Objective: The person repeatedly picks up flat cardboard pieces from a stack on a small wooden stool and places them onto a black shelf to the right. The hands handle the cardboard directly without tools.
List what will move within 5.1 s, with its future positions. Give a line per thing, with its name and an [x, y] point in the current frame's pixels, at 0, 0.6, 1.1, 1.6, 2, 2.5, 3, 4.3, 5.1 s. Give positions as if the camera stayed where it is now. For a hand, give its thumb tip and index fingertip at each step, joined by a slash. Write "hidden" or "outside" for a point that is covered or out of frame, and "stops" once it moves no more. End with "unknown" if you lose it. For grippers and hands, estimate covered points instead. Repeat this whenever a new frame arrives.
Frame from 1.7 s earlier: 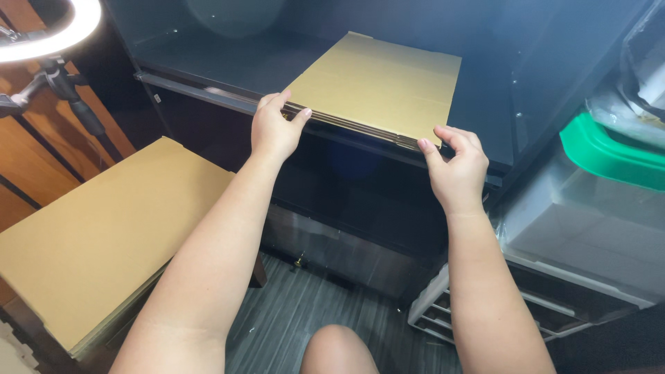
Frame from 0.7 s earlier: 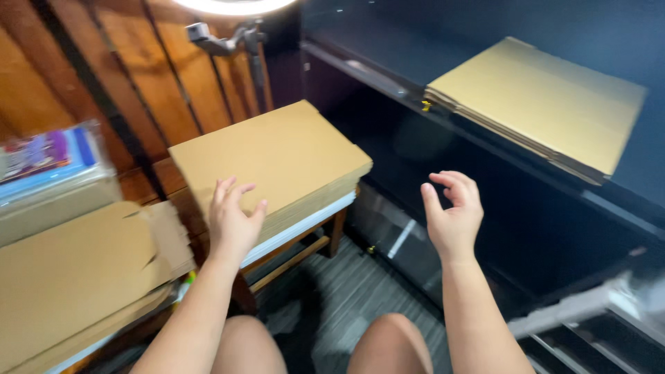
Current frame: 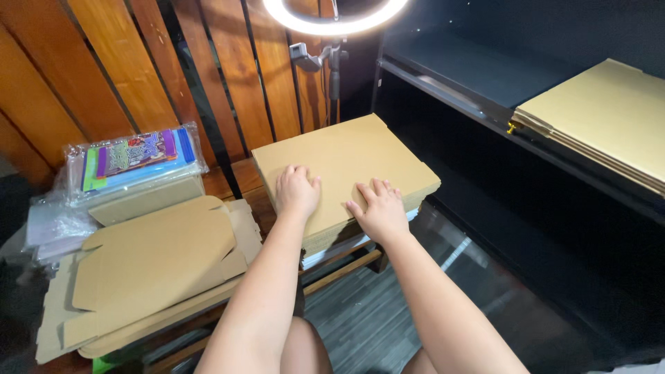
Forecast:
flat brown cardboard sheet: [345, 168] [345, 168] [345, 168] [345, 168] [345, 168] [345, 168] [345, 168] [346, 167] [356, 183]
left hand: [317, 180]/[308, 173] [312, 180]/[311, 180] [313, 180]/[311, 179] [312, 180]/[310, 178] [313, 181]/[311, 179] [316, 180]/[311, 173] [322, 188]/[310, 173] [293, 193]/[285, 194] [292, 204]/[272, 200]
right hand: [345, 202]/[356, 187] [350, 192]/[361, 179] [351, 192]/[362, 179] [351, 192]/[361, 179] [351, 192]/[362, 179] [351, 193]/[361, 179] [352, 195]/[362, 182] [379, 203]/[415, 200] [389, 217]/[416, 202]

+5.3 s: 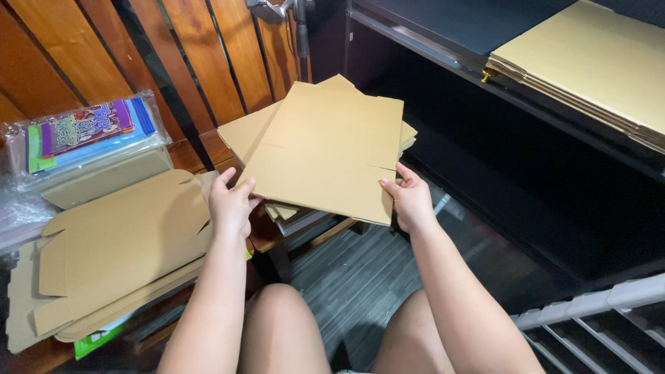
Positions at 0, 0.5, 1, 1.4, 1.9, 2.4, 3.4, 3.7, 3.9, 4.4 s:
flat brown cardboard sheet: [328, 149] [334, 149] [334, 144] [338, 139] [384, 96] [536, 65] [643, 68] [650, 61] [654, 56] [664, 52]
left hand: [252, 178]/[231, 171] [261, 198]/[250, 186] [272, 198]/[258, 181] [271, 199]/[256, 178] [294, 183]/[278, 154] [399, 114]/[387, 90] [487, 76]/[469, 57] [496, 68]/[484, 51] [503, 61]/[489, 47] [515, 56]/[500, 45]
right hand: [378, 177]/[396, 163] [394, 208]/[403, 186] [397, 198]/[407, 180] [412, 194]/[421, 172] [486, 166]/[496, 137] [617, 162]/[642, 133] [659, 159]/outside [652, 148]/outside [655, 139]/outside outside

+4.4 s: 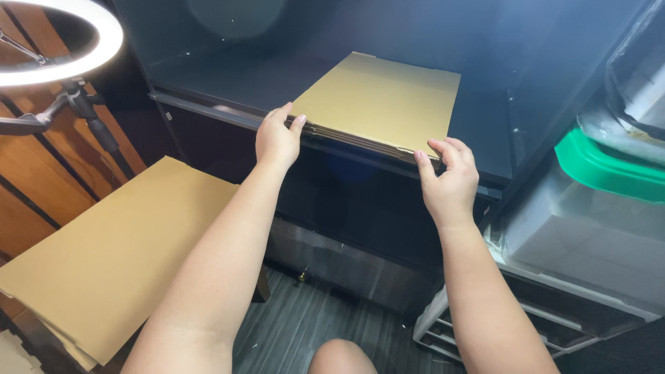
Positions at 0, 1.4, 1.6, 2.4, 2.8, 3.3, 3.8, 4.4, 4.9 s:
flat brown cardboard sheet: [382, 101] [177, 172] stops
left hand: [301, 115]/[288, 106] outside outside outside outside [54, 292]/[30, 294] [53, 288]/[31, 292] [66, 292]/[62, 296] [75, 299]/[73, 297]
right hand: [420, 152]/[431, 142] [359, 219]/[363, 208] [327, 235]/[329, 228] [266, 275]/[265, 273] [227, 275]/[218, 271] [183, 264]/[185, 242] [181, 270]/[184, 252] [184, 268]/[189, 252] [186, 278]/[229, 253]

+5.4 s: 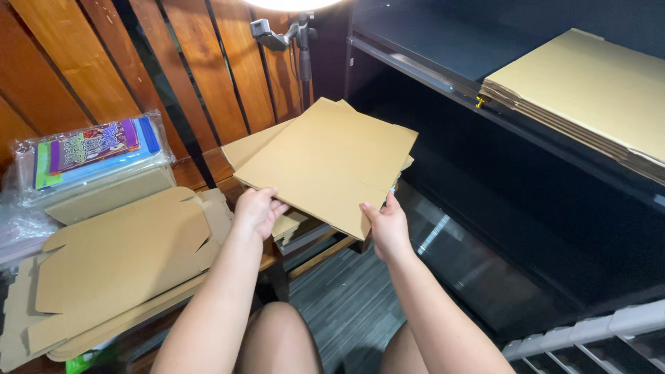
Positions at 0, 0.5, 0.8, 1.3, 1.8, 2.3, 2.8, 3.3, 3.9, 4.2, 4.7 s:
flat brown cardboard sheet: [330, 162] [337, 162] [339, 162] [338, 161] [340, 154] [388, 111] [524, 95] [586, 98] [592, 97] [603, 93] [611, 88]
left hand: [278, 187]/[265, 181] [266, 199]/[258, 188] [266, 203]/[258, 190] [267, 206]/[259, 191] [255, 215]/[249, 197] [283, 187]/[279, 159] [398, 124]/[393, 105] [470, 107]/[462, 85] [484, 98]/[474, 80] [497, 95]/[485, 78] [510, 92]/[495, 77]
right hand: [363, 198]/[385, 183] [388, 193]/[400, 185] [399, 207]/[411, 197] [397, 219]/[406, 203] [415, 220]/[422, 197] [489, 200]/[499, 172] [610, 193]/[630, 170] [648, 189]/outside [645, 177]/outside [658, 168]/outside [660, 159]/outside

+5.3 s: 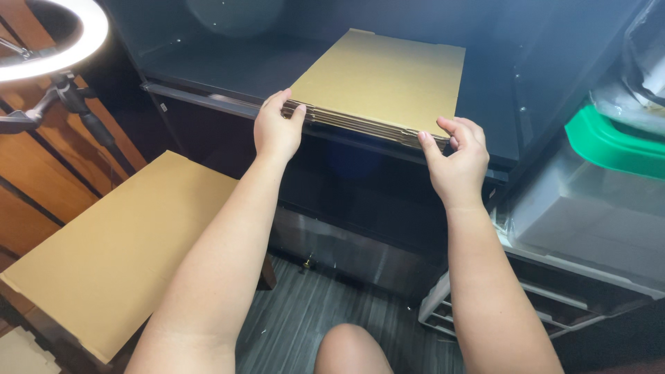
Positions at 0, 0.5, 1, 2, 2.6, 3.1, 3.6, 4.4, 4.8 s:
flat brown cardboard sheet: [384, 80] [355, 85] stops
flat brown cardboard sheet: [116, 245] [116, 245] [116, 245] [116, 245] [116, 245] [112, 251] [107, 263] [130, 259] [138, 251]
left hand: [302, 106]/[288, 92] [240, 194]/[233, 178] [97, 323]/[80, 317] [97, 324]/[54, 323] [97, 319]/[57, 318] [77, 314]/[76, 313] [115, 310]/[110, 308] [66, 331]/[39, 333] [84, 340]/[71, 328]
right hand: [422, 134]/[440, 120] [403, 154]/[415, 143] [256, 238]/[257, 231] [209, 281]/[204, 257] [206, 285]/[203, 256] [203, 282]/[200, 252] [161, 312]/[193, 274] [240, 270]/[243, 252] [256, 245]/[262, 235]

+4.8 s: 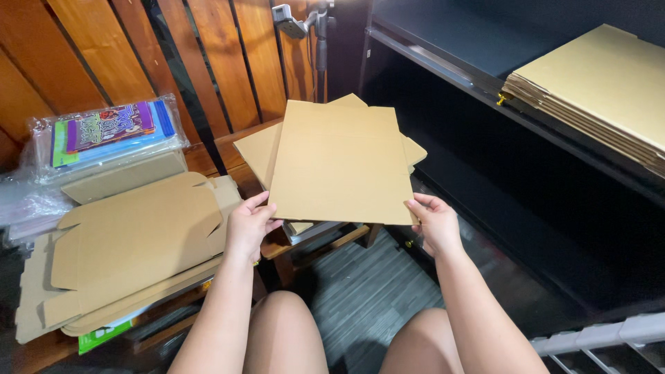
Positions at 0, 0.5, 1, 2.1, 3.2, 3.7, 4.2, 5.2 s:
flat brown cardboard sheet: [341, 159] [341, 157] [339, 155] [411, 102] [618, 104] [635, 97] [649, 83] [653, 87]
left hand: [274, 206]/[266, 194] [288, 214]/[263, 192] [293, 218]/[267, 195] [323, 180]/[295, 147] [506, 104]/[497, 69] [518, 98]/[500, 76] [540, 87]/[518, 69] [537, 100]/[527, 69]
right hand: [408, 200]/[413, 194] [407, 210]/[422, 194] [395, 221]/[410, 197] [492, 195]/[521, 171] outside outside outside outside

